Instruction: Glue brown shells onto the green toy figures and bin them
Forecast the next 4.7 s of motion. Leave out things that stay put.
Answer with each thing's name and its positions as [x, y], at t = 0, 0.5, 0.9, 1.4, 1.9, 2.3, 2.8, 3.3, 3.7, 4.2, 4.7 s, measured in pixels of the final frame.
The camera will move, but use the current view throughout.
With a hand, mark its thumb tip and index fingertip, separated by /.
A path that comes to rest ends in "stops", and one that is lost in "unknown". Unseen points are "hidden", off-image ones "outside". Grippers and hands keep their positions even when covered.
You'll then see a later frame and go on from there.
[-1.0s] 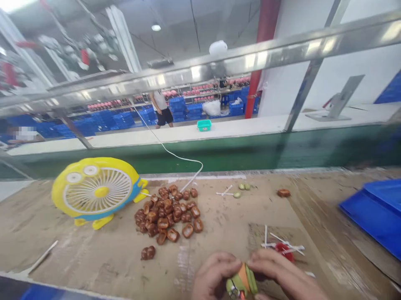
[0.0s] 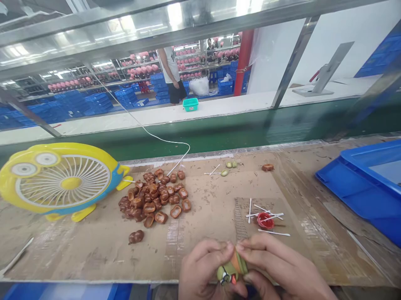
green and orange toy figure: [229, 268] [225, 251] [221, 262] [227, 246] [245, 259] [244, 259] [247, 266] [250, 268] [251, 266] [249, 271] [233, 247]
small green toy cap: [241, 262] [223, 247] [216, 262] [224, 246] [240, 258] [240, 257] [242, 260] [246, 266] [247, 265] [265, 272] [323, 230]
left hand: [244, 296]/[232, 247] [236, 259]/[231, 247] [217, 268]/[225, 252] [226, 245]/[227, 231] [249, 249]/[250, 258] [248, 250]/[254, 263] [247, 248]/[253, 258] [252, 256]/[254, 261] [255, 258]/[257, 267] [258, 270]/[258, 260] [236, 248]/[230, 236]
right hand: [252, 263]/[233, 252] [247, 267]/[230, 245] [287, 266]/[279, 248] [284, 273]/[274, 254] [247, 267]/[225, 245] [247, 269]/[228, 253] [254, 275]/[228, 242] [254, 276]/[235, 261] [253, 272]/[236, 272] [263, 292]/[247, 266] [310, 227]/[313, 215]

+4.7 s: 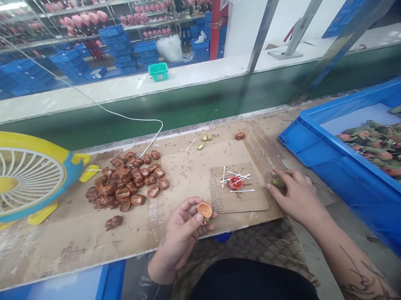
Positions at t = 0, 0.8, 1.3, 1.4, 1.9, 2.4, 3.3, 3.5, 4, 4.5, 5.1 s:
green and orange toy figure: [204, 212] [211, 206] [219, 200] [221, 200] [223, 205] [222, 205] [217, 203] [217, 204] [218, 205] [219, 206] [214, 199]
white cotton swab: [241, 178] [242, 178] [250, 184] [246, 191] [242, 199] [242, 197] [248, 177] [248, 178] [240, 197] [239, 196] [244, 179]
left hand: [206, 212]/[202, 203] [216, 210]/[209, 200] [226, 202]/[217, 195] [230, 203]/[219, 196] [230, 207]/[221, 199] [226, 209]/[220, 197] [223, 209]/[216, 198] [227, 210]/[218, 197] [230, 211]/[220, 197] [230, 212]/[222, 198] [215, 200]/[213, 192]
right hand: [269, 182]/[272, 171] [243, 178]/[238, 182] [254, 180]/[248, 183] [252, 187]/[245, 190] [244, 193]/[241, 204] [245, 194]/[241, 200] [250, 176]/[245, 177] [250, 177]/[246, 178] [243, 193]/[239, 199] [242, 193]/[238, 199] [245, 178]/[240, 179]

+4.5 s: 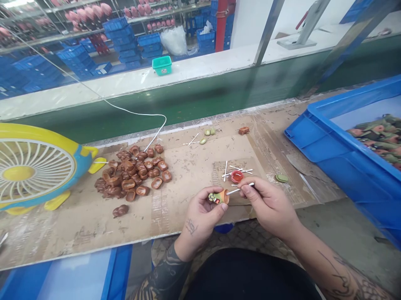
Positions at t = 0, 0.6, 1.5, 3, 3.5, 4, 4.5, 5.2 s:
green and orange toy figure: [219, 197] [215, 191] [223, 193] [220, 196] [223, 199] [223, 202] [226, 202] [227, 207]
small green toy cap: [281, 178] [281, 178] [281, 178] [287, 182] [285, 185] [287, 188] [283, 187] [239, 205]
white cotton swab: [240, 189] [246, 174] [244, 189] [245, 177] stops
left hand: [231, 203]/[223, 191] [216, 191]/[214, 185] [225, 192]/[219, 177] [222, 194]/[216, 184] [229, 201]/[222, 189] [231, 208]/[223, 197] [235, 209]/[226, 195] [240, 219]/[229, 200]
right hand: [243, 186]/[239, 192] [247, 172]/[242, 174] [245, 183]/[242, 192] [289, 185]/[286, 179] [285, 188]/[283, 182] [293, 190]/[279, 184] [281, 191]/[279, 182] [247, 209]/[240, 199]

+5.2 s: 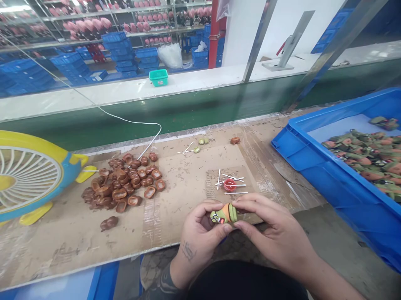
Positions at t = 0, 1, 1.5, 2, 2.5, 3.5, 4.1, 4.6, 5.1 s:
green and orange toy figure: [221, 215] [209, 212] [202, 215] [211, 207] [218, 213] [219, 139] [233, 97] [246, 97] [246, 97]
small green toy cap: [232, 212] [208, 211] [200, 216] [207, 203] [214, 213] [227, 132] [234, 95] hidden hidden
left hand: [233, 227]/[222, 208] [221, 215]/[218, 207] [199, 216]/[203, 208] [196, 192]/[217, 198] [211, 203]/[221, 211] [225, 133]/[217, 138] [237, 98]/[232, 96] [229, 149]/[234, 143] [160, 194]/[159, 186]
right hand: [240, 217]/[232, 207] [225, 224]/[210, 211] [240, 215]/[234, 204] [215, 215]/[210, 190] [219, 219]/[206, 204] [268, 177]/[262, 167] unknown

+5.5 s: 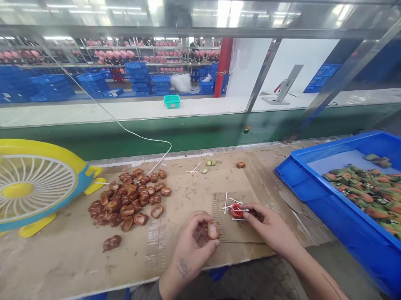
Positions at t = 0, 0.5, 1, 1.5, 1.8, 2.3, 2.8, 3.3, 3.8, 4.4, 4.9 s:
white cotton swab: [242, 210] [246, 207] [253, 209] [234, 226] [241, 221] [246, 209] [244, 217] [231, 227] [245, 210] [247, 215] [234, 221]
left hand: [214, 239]/[211, 221] [222, 242]/[215, 224] [224, 241]/[219, 223] [225, 241]/[222, 225] [224, 238]/[221, 221] [218, 230]/[214, 217] [219, 231]/[215, 217] [213, 225]/[214, 219] [223, 235]/[215, 214] stops
right hand: [242, 210]/[237, 209] [247, 207]/[243, 209] [254, 209]/[252, 210] [235, 222]/[234, 230] [244, 217]/[240, 221] [247, 207]/[244, 209] [248, 214]/[244, 215] [236, 225]/[232, 229] [245, 208]/[243, 209] [249, 212]/[245, 214] [237, 217]/[233, 222]

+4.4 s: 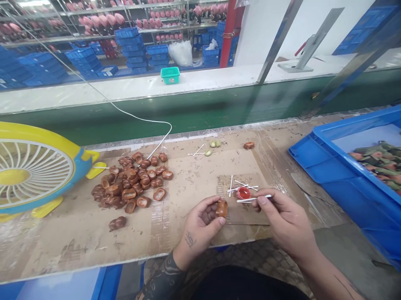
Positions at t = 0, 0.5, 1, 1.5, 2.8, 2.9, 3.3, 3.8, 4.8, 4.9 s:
white cotton swab: [254, 198] [239, 204] [251, 194] [255, 190] [250, 189] stops
brown plastic shell: [222, 209] [222, 210] [219, 207] [218, 207] [216, 206] [218, 205] [219, 208] [222, 214] [236, 228] [237, 229]
green and orange toy figure: hidden hidden hidden hidden hidden hidden outside outside [265, 226] [264, 228]
left hand: [226, 220]/[220, 199] [227, 220]/[221, 200] [220, 211]/[219, 198] [215, 207]/[219, 200] [212, 202]/[216, 199] [214, 203]/[215, 198] unknown
right hand: [257, 196]/[252, 198] [243, 201]/[238, 206] [254, 195]/[249, 196] [256, 190]/[253, 191] [353, 174]/[342, 167] outside [380, 183]/[393, 182] outside [257, 235]/[249, 204] [259, 239]/[250, 208]

